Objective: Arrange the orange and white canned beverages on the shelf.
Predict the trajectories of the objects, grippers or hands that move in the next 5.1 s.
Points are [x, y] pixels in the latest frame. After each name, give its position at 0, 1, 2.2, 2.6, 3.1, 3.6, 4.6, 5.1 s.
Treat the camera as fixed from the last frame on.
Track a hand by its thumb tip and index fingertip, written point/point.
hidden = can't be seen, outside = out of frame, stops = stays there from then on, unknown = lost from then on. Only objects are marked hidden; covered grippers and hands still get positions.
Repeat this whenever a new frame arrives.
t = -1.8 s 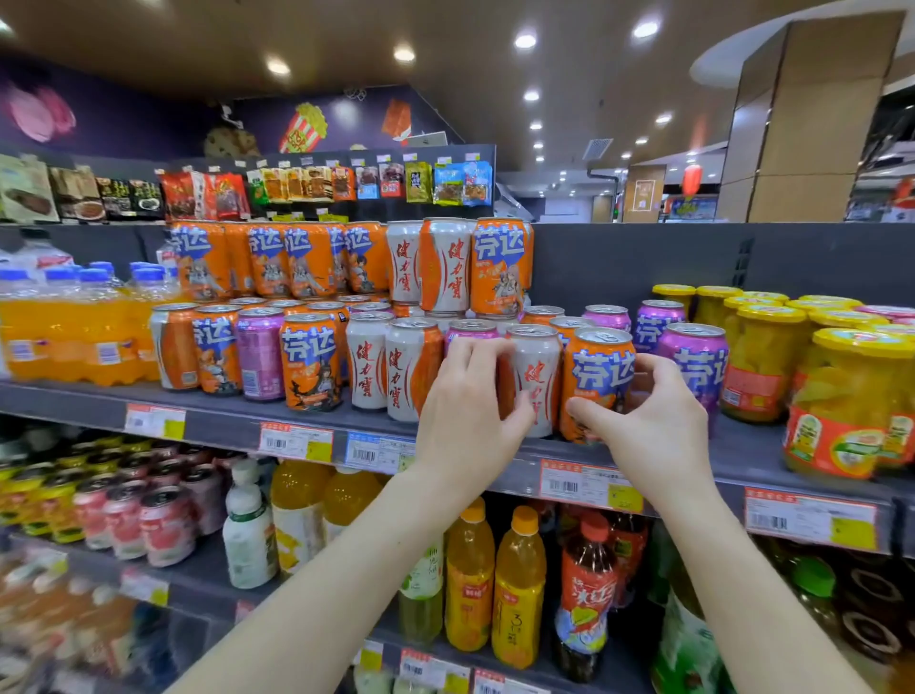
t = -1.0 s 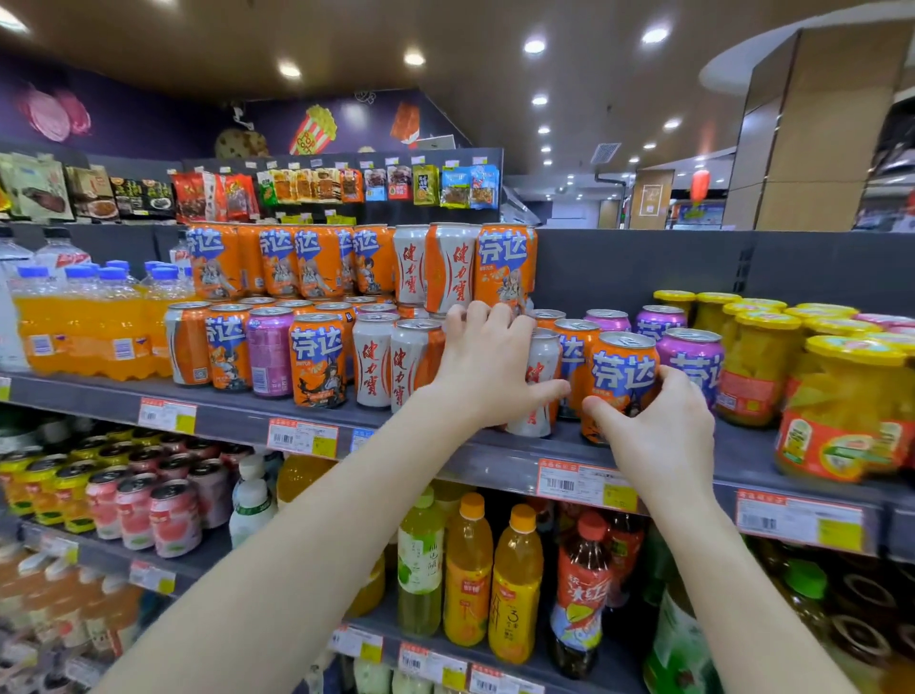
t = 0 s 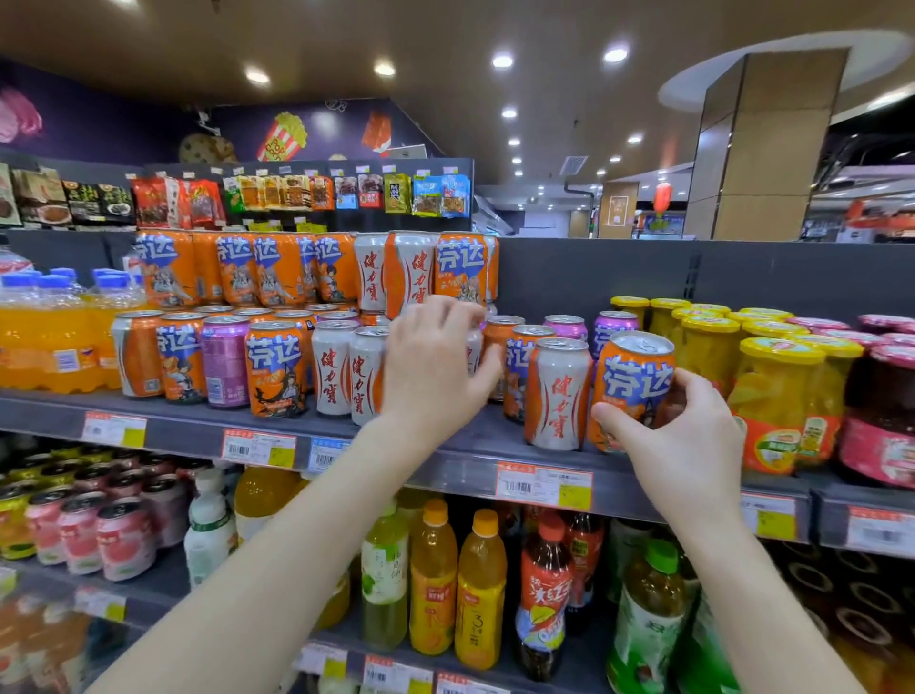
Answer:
orange Fanta can: [629, 389] [613, 391] [571, 347] [445, 355] [326, 370] [236, 300] [193, 265] [179, 268]
purple Fanta can: [446, 372] [468, 390] [402, 355] [278, 361] [152, 371] [48, 364] outside outside
left hand: [500, 343]/[476, 310] [524, 384]/[489, 324] [475, 370]/[428, 318] [379, 381]/[337, 335] [263, 384]/[224, 341] [180, 385]/[149, 344] [106, 369]/[77, 330] [107, 367]/[77, 332]
right hand: [597, 400]/[659, 364] [579, 398]/[640, 363] [536, 360]/[594, 324] [413, 371]/[454, 336] [294, 384]/[346, 344] [207, 312]/[260, 285] [165, 273]/[217, 255] [147, 272]/[203, 260]

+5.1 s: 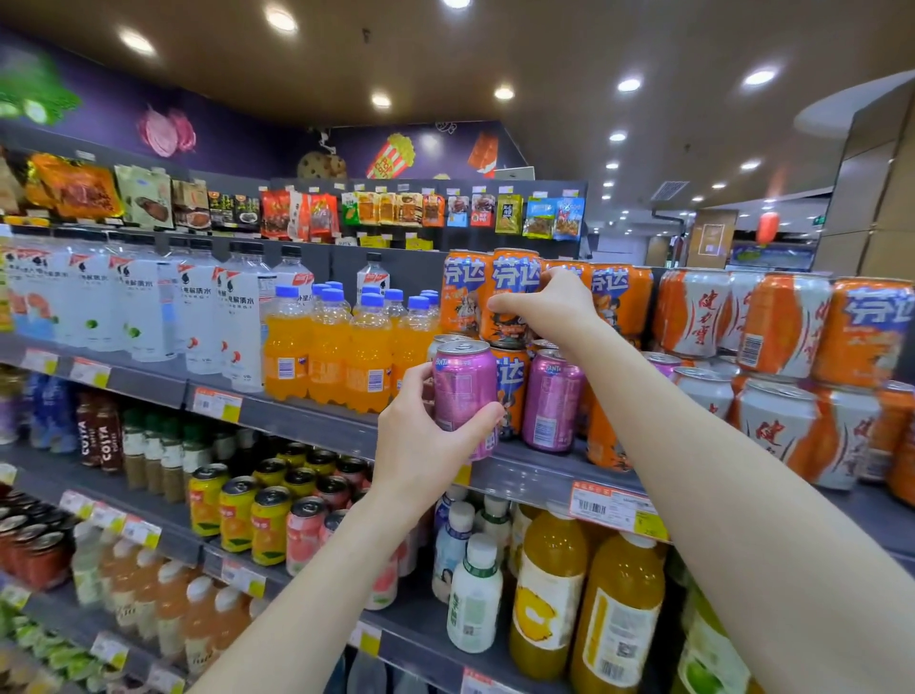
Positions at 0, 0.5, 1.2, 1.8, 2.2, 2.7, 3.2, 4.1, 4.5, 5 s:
purple Fanta can: [465, 391] [466, 389] [488, 388] [536, 380] [614, 369] [823, 420] outside outside outside outside
purple Fanta can: [552, 401] [552, 401] [549, 402] [600, 318] [723, 301] outside outside outside outside outside
left hand: [500, 406]/[451, 362] [501, 402]/[454, 362] [522, 402]/[475, 360] [577, 397]/[523, 346] [661, 393]/[603, 342] [909, 451]/[818, 383] outside outside outside outside
right hand: [487, 299]/[523, 288] [486, 305]/[521, 287] [515, 382]/[568, 364] [578, 305]/[600, 286] [719, 273]/[757, 244] outside outside outside outside outside

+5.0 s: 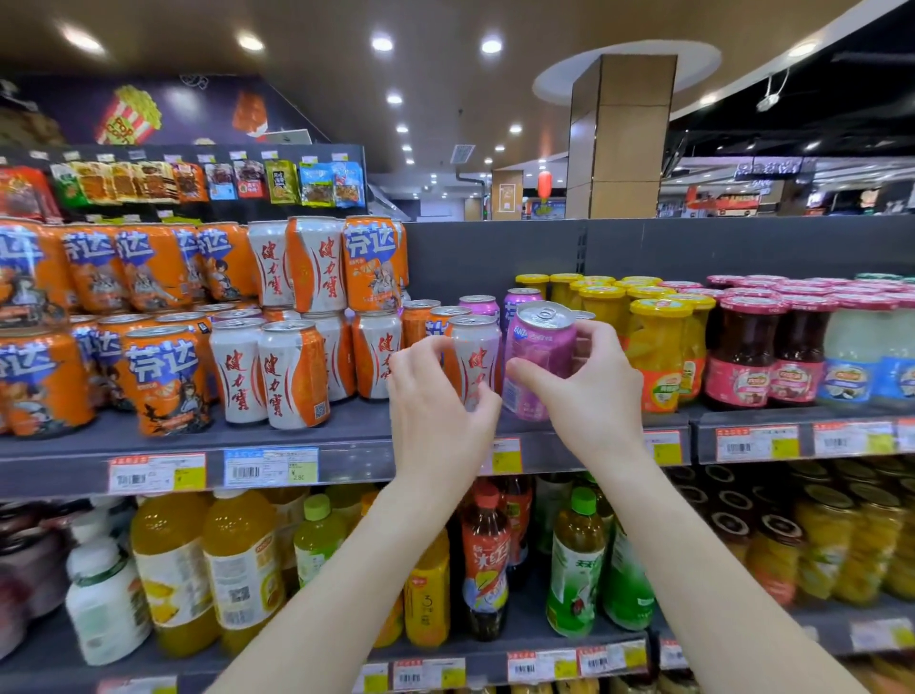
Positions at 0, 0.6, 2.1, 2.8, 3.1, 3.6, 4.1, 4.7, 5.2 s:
purple Fanta can: [540, 359] [510, 363] [525, 363] stops
white and orange Jianlibao can: [473, 358] [407, 362] [365, 373] stops
orange Fanta can: [442, 329] [442, 329] [429, 317] [299, 313] [209, 343] [63, 368] [49, 379] [87, 377] [91, 376]
left hand: [489, 382]/[447, 339] [434, 378]/[377, 339] [329, 393]/[302, 366] [327, 362]/[271, 310] [230, 375]/[186, 330] [93, 394]/[37, 357] [73, 407]/[18, 376] [109, 400]/[54, 377] [104, 398]/[54, 389]
right hand: [511, 358]/[561, 320] [480, 356]/[532, 323] [400, 310]/[445, 288] [260, 300]/[308, 234] [158, 333]/[222, 266] [34, 361]/[86, 314] [73, 376]/[114, 356] [133, 398]/[195, 373] [141, 403]/[185, 381]

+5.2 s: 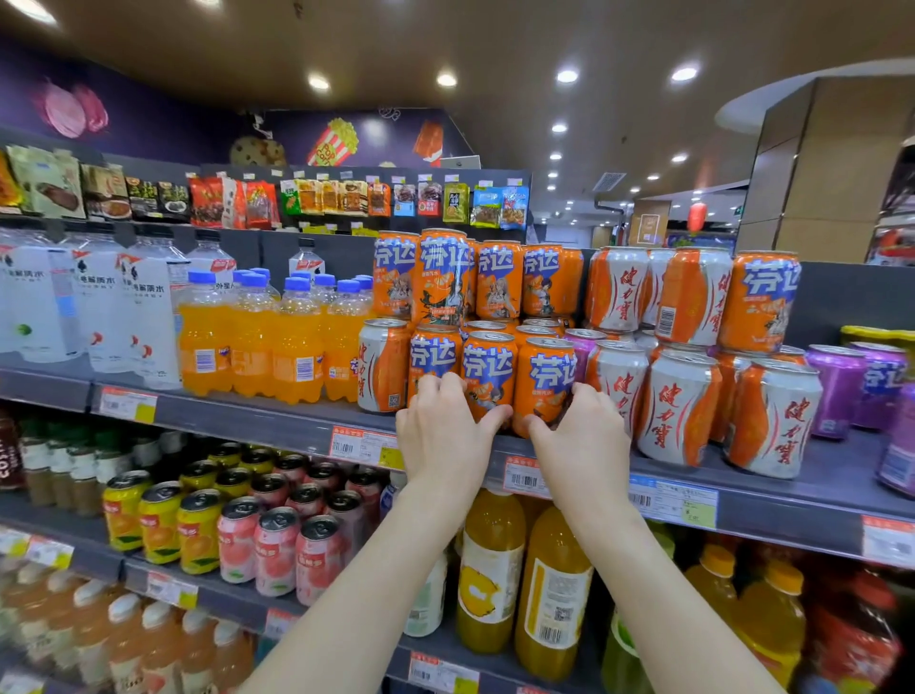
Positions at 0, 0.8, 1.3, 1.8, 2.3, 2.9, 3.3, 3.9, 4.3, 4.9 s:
orange Fanta can: [442, 276] [442, 274] [457, 255] [461, 275] [454, 274] stops
orange Fanta can: [761, 301] [761, 301] [761, 301] [761, 301] [761, 301] [761, 301] [761, 301] [770, 301] [774, 302] [800, 230]
left hand: [505, 399]/[460, 383] [467, 298]/[408, 274] [484, 282]/[441, 270] [481, 297]/[436, 276] [508, 294]/[481, 266] [589, 366]/[581, 338] [694, 351]/[676, 314] [727, 328]/[681, 294] [730, 309]/[667, 276] [687, 267]/[687, 240]
right hand: [530, 409]/[563, 394] [520, 407]/[565, 394] [521, 408]/[565, 394] [521, 406]/[565, 394] [535, 399]/[571, 376] [617, 376]/[623, 349] [763, 343]/[770, 315] [747, 316]/[761, 299] [739, 322]/[751, 314] [750, 263]/[764, 243]

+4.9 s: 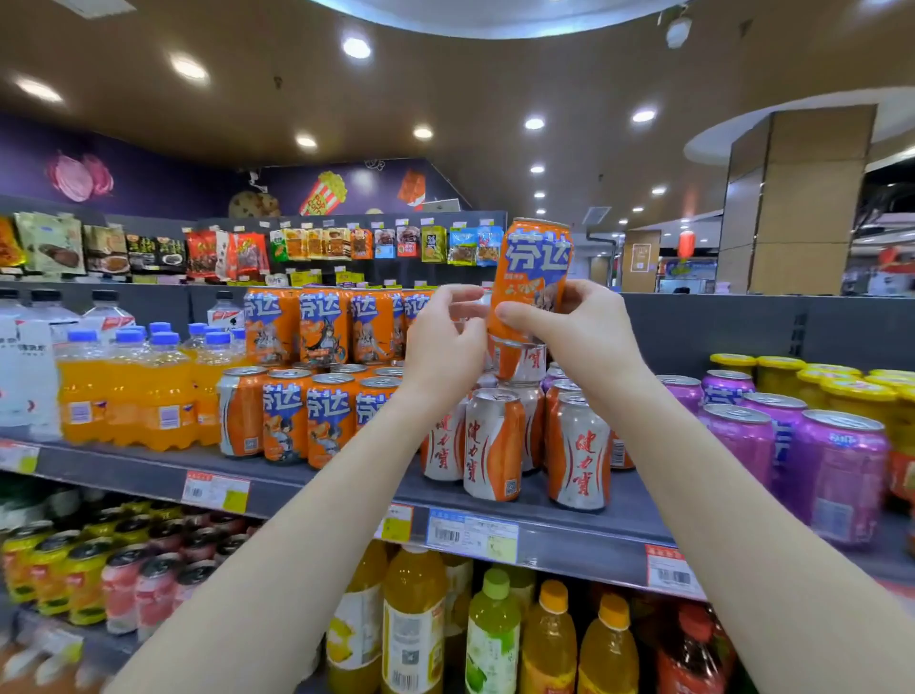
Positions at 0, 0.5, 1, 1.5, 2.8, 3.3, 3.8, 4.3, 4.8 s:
orange Fanta can: [529, 279] [345, 296] [348, 324] [360, 326] [344, 327] stops
white and orange Jianlibao can: [518, 358] [518, 358] [518, 358] [518, 358] [518, 358] [520, 335] [571, 320] [555, 322] [559, 313]
left hand: [476, 312]/[480, 287] [331, 329]/[338, 292] [306, 344]/[287, 321] [330, 334]/[299, 324] [351, 334]/[346, 310] [477, 349]/[468, 321] [503, 370]/[502, 365] [517, 405]/[513, 373] [517, 408]/[511, 372]
right hand: [500, 309]/[522, 289] [325, 314]/[364, 291] [333, 331]/[369, 314] [341, 329]/[396, 311] [382, 305]/[401, 290] [502, 343]/[553, 320] [551, 326]/[580, 315] [533, 325]/[560, 318] [494, 336]/[530, 328]

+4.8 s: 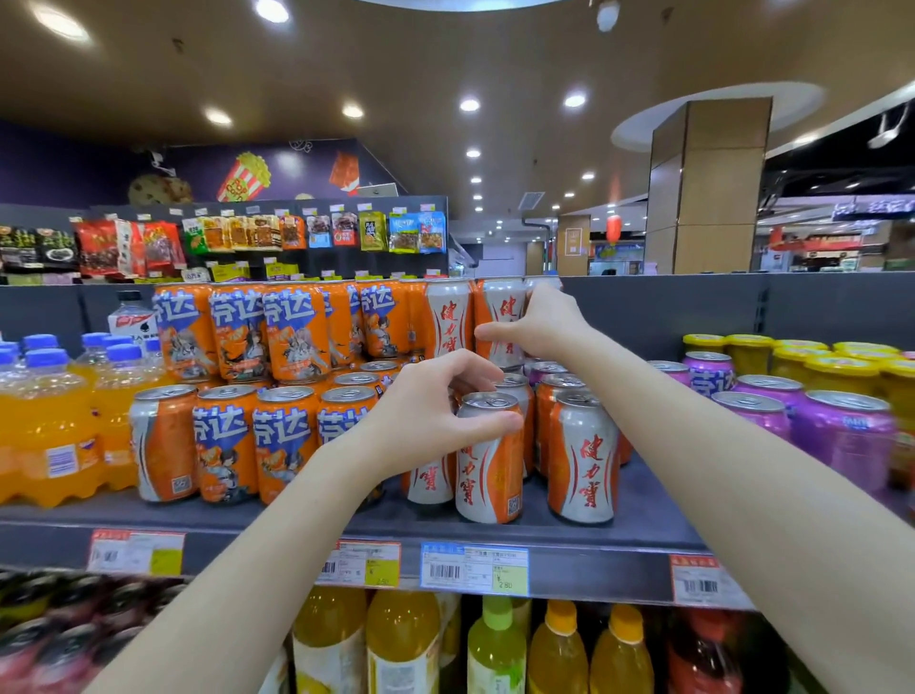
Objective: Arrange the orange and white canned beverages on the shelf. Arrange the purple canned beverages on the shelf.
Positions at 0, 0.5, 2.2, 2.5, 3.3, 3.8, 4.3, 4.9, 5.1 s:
white and orange Jianlibao can: [543, 301] [543, 299] [522, 314] [522, 314] [522, 314] [522, 314] hidden hidden hidden
white and orange Jianlibao can: [489, 459] [489, 459] [493, 445] [498, 451] [510, 449] [510, 460] stops
white and orange Jianlibao can: [427, 475] [427, 475] [433, 434] [446, 431] [453, 429] [451, 439] stops
left hand: [519, 415]/[505, 372] [518, 432]/[503, 371] [456, 463]/[414, 417] [457, 456]/[413, 410] [462, 458]/[424, 422] [420, 432]/[393, 410] [363, 402]/[363, 365] [321, 416]/[327, 386] [314, 414]/[322, 384]
right hand: [473, 330]/[510, 318] [485, 329]/[514, 305] [444, 467]/[506, 437] [466, 482]/[526, 428] [490, 478]/[549, 431] [466, 419]/[490, 367] [382, 377]/[385, 343] [403, 418]/[384, 356] [395, 420]/[386, 363]

